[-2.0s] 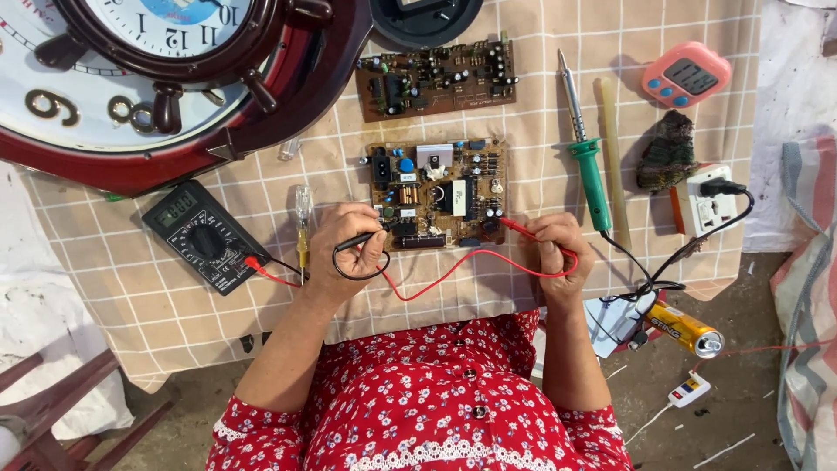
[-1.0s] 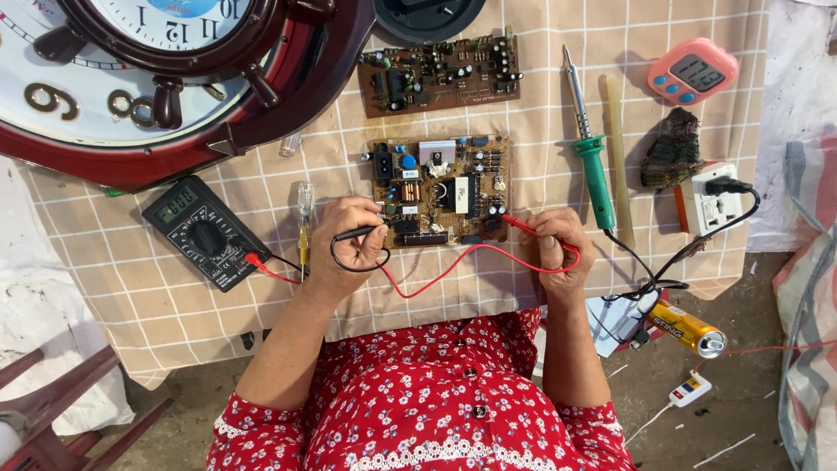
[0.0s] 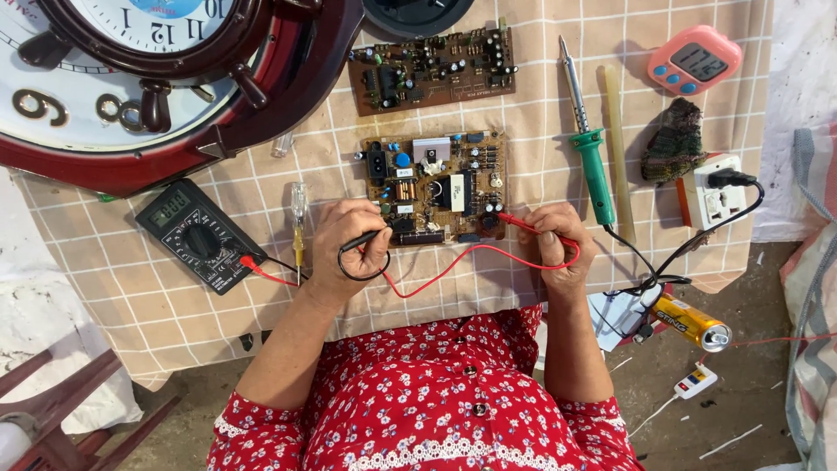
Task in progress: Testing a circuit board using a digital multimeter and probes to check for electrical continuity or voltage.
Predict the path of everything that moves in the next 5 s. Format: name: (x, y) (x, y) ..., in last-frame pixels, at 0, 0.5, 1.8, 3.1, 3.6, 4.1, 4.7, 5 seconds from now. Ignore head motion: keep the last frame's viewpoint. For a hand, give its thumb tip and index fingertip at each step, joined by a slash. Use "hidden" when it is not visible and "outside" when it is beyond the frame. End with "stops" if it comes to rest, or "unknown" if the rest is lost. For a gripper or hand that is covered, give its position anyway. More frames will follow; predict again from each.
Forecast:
black multimeter probe: (364, 238) (358, 242) (350, 235) (358, 243) (360, 244) (361, 253) (363, 263) (358, 266)
red multimeter probe: (523, 224) (530, 231) (527, 229) (526, 231) (518, 243) (511, 255) stops
left hand: (387, 225)/(383, 231) (383, 231)/(377, 234) (372, 223)/(366, 229) (383, 230)/(377, 237) (386, 234)/(379, 238) (385, 243)/(380, 243) (385, 257)/(382, 255) (383, 259)/(379, 257)
right hand: (544, 233)/(534, 233) (561, 237)/(548, 233) (552, 234)/(540, 229) (550, 232)/(540, 230) (538, 253)/(528, 251) (522, 278)/(511, 272) (534, 276)/(520, 272) (536, 278)/(524, 274)

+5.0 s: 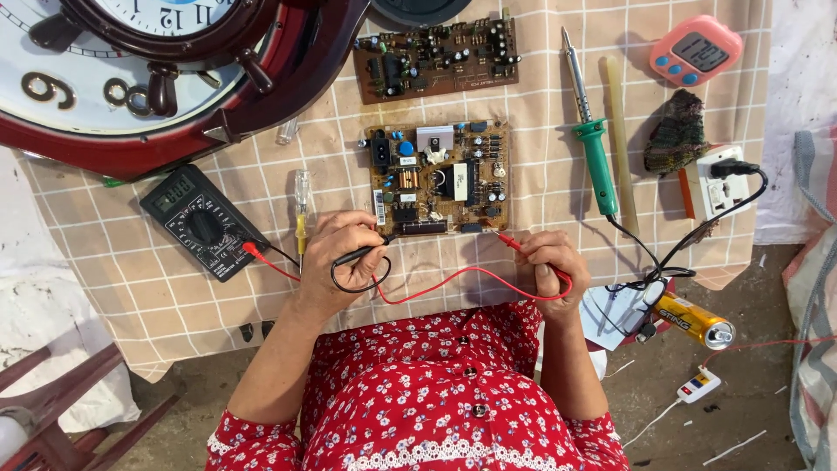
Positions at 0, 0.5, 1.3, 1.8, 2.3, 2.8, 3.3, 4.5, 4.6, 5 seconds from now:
black multimeter probe: (361, 253) (358, 247) (366, 245) (364, 249) (370, 248) (387, 249) (390, 251) (361, 244) stops
left hand: (385, 245)/(382, 243) (383, 239)/(378, 240) (389, 236)/(385, 238) (387, 241)/(382, 242) (394, 240)/(389, 240) (408, 245)/(404, 244) (412, 247)/(410, 245) (384, 236)/(377, 236) stops
right hand: (539, 266)/(526, 263) (537, 263)/(525, 261) (528, 257)/(517, 255) (534, 261)/(523, 259) (527, 258)/(517, 258) (526, 259)/(514, 259) (524, 259)/(511, 257) (542, 254)/(530, 253) (538, 254)/(527, 252) (531, 256)/(521, 253)

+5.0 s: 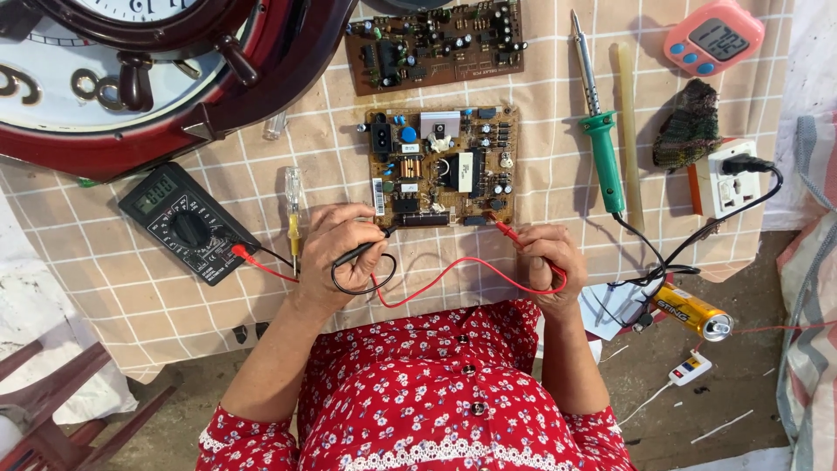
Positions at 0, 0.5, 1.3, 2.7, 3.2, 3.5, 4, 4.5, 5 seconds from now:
black multimeter probe: (362, 249) (367, 255) (361, 257) (344, 245) (350, 240) (350, 235) (350, 237) (348, 246) (288, 310)
red multimeter probe: (515, 238) (516, 239) (532, 239) (518, 229) (522, 230) (523, 230) (525, 230) (525, 232) (346, 275)
left hand: (385, 240)/(379, 239) (388, 247)/(385, 246) (384, 249)/(381, 248) (366, 229)/(361, 233) (368, 225)/(363, 228) (368, 224)/(364, 225) (369, 224)/(364, 226) (368, 233)/(362, 234) (303, 311)/(311, 283)
right hand: (535, 258)/(524, 254) (534, 258)/(523, 254) (548, 259)/(538, 254) (536, 245)/(524, 236) (545, 245)/(532, 237) (544, 246)/(530, 237) (549, 240)/(533, 233) (556, 240)/(540, 231) (352, 300)/(349, 297)

